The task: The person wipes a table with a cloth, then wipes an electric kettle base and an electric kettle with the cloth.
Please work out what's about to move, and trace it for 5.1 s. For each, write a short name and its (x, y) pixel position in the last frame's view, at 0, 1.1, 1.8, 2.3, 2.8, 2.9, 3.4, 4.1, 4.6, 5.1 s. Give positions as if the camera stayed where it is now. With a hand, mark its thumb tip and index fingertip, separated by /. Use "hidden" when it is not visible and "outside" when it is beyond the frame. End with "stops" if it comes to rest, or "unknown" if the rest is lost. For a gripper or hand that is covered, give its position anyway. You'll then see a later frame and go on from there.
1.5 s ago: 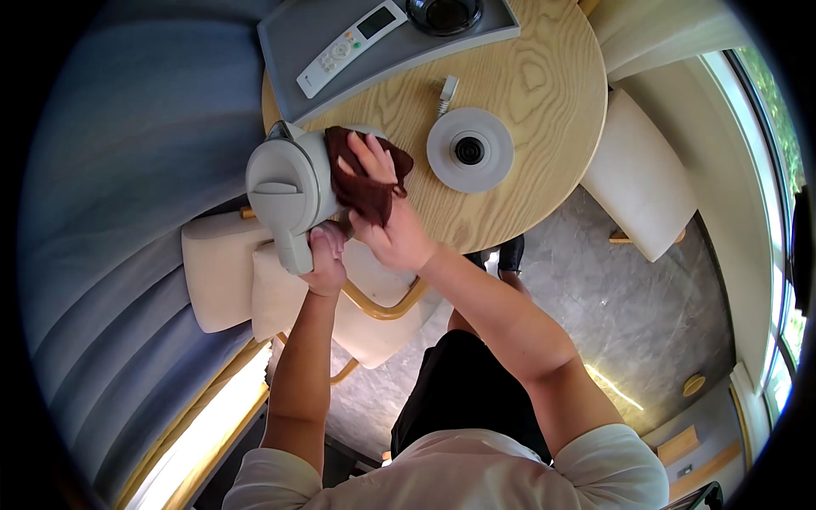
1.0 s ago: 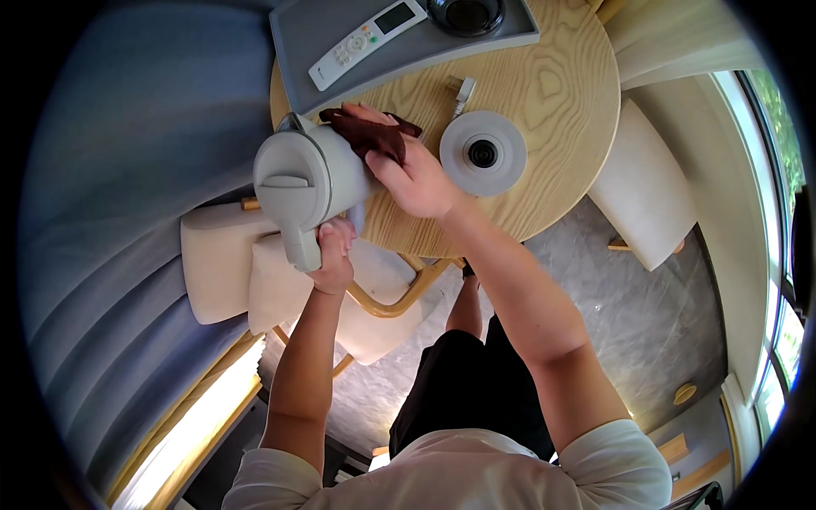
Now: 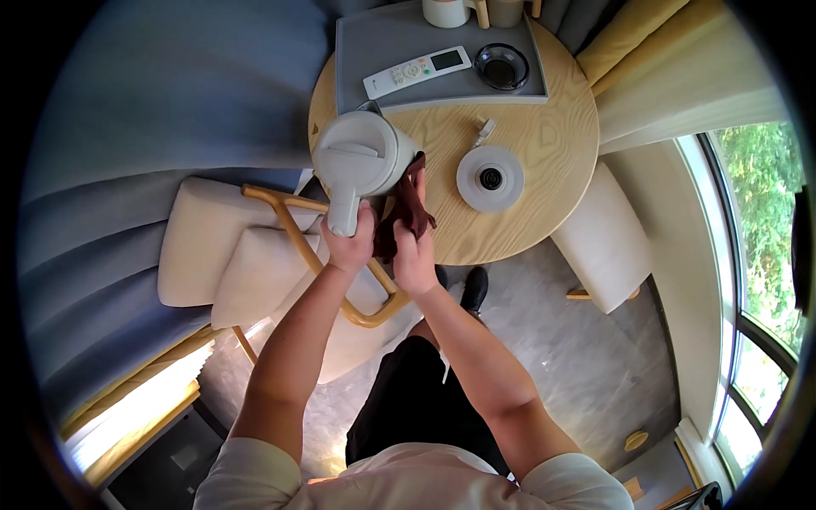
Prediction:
light gray electric kettle: (363, 156) (366, 177) (364, 179) (364, 182) (362, 183) (360, 183) (359, 181) (362, 179) (362, 176) (360, 184)
dark brown cloth: (405, 208) (439, 218) (425, 210) (436, 196) (437, 162) (435, 152) (434, 152) (423, 202) (434, 183) (430, 184)
left hand: (366, 202)/(368, 214) (319, 203)/(304, 175) (329, 171)/(318, 164) (325, 170)/(316, 174) (308, 167)/(314, 173) (306, 167)/(313, 170) (313, 168)/(315, 169) (322, 169)/(315, 168) (332, 173)/(321, 165) (331, 158)/(320, 164)
right hand: (401, 222)/(408, 179) (450, 222)/(440, 207) (407, 232)/(417, 186) (424, 220)/(421, 176) (437, 179)/(416, 145) (435, 166)/(410, 138) (431, 169)/(413, 137) (398, 226)/(421, 177) (420, 203)/(432, 158) (422, 201)/(425, 161)

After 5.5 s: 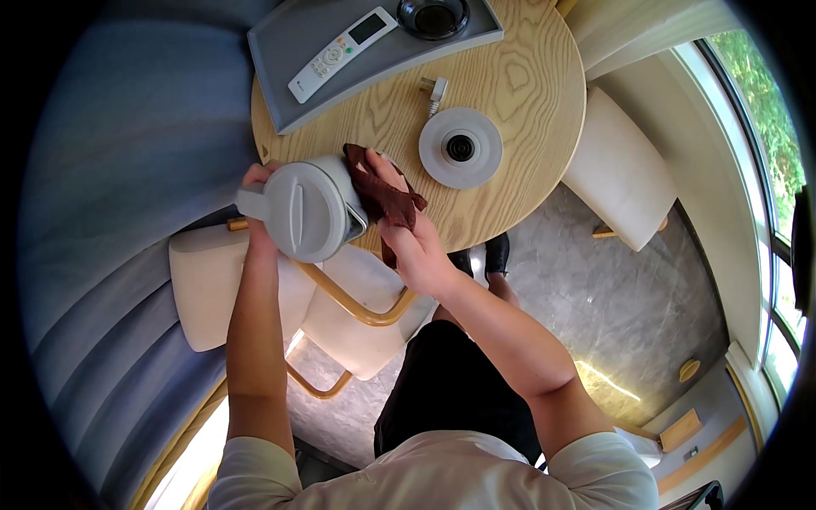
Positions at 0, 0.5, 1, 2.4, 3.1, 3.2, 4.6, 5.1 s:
dark brown cloth: (381, 194) (377, 212) (396, 192) (393, 190) (368, 221) (368, 221) (373, 202) (365, 211)
left hand: (279, 181)/(273, 189) (298, 185)/(286, 180) (302, 180)/(289, 174) (277, 196)/(240, 171) (281, 197)/(242, 170) (281, 197)/(242, 170) (284, 193)/(242, 159) (286, 193)/(245, 152)
right hand: (382, 223)/(368, 172) (380, 253)/(351, 193) (398, 212)/(383, 167) (382, 210)/(379, 166) (357, 254)/(362, 186) (358, 254)/(361, 186) (361, 230)/(357, 174) (361, 243)/(353, 180)

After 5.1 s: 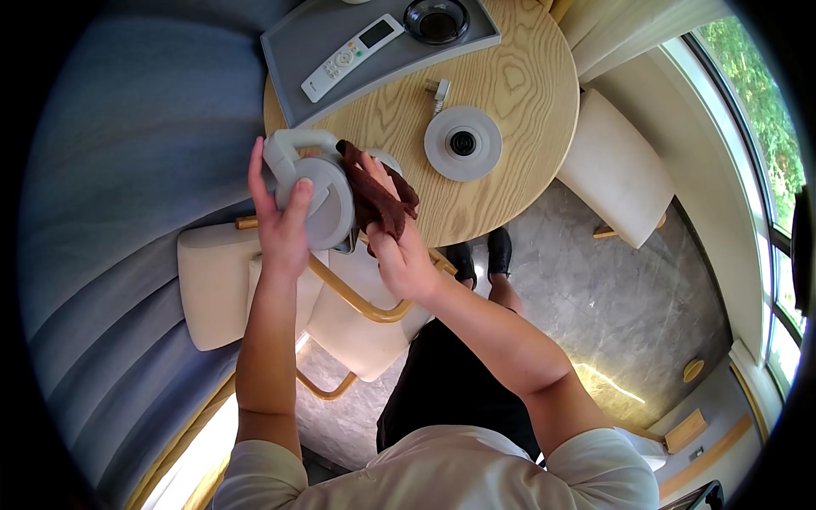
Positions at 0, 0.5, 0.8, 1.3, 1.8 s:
dark brown cloth: (376, 196) (399, 180) (397, 178) (386, 191) (373, 199)
left hand: (302, 179)/(263, 143) (300, 177)/(264, 140) (304, 178)/(266, 138) (312, 180)/(274, 131) (316, 185)/(276, 128)
right hand: (372, 226)/(365, 168) (393, 196)/(388, 159) (391, 191)/(383, 160) (377, 211)/(376, 166) (366, 226)/(358, 174)

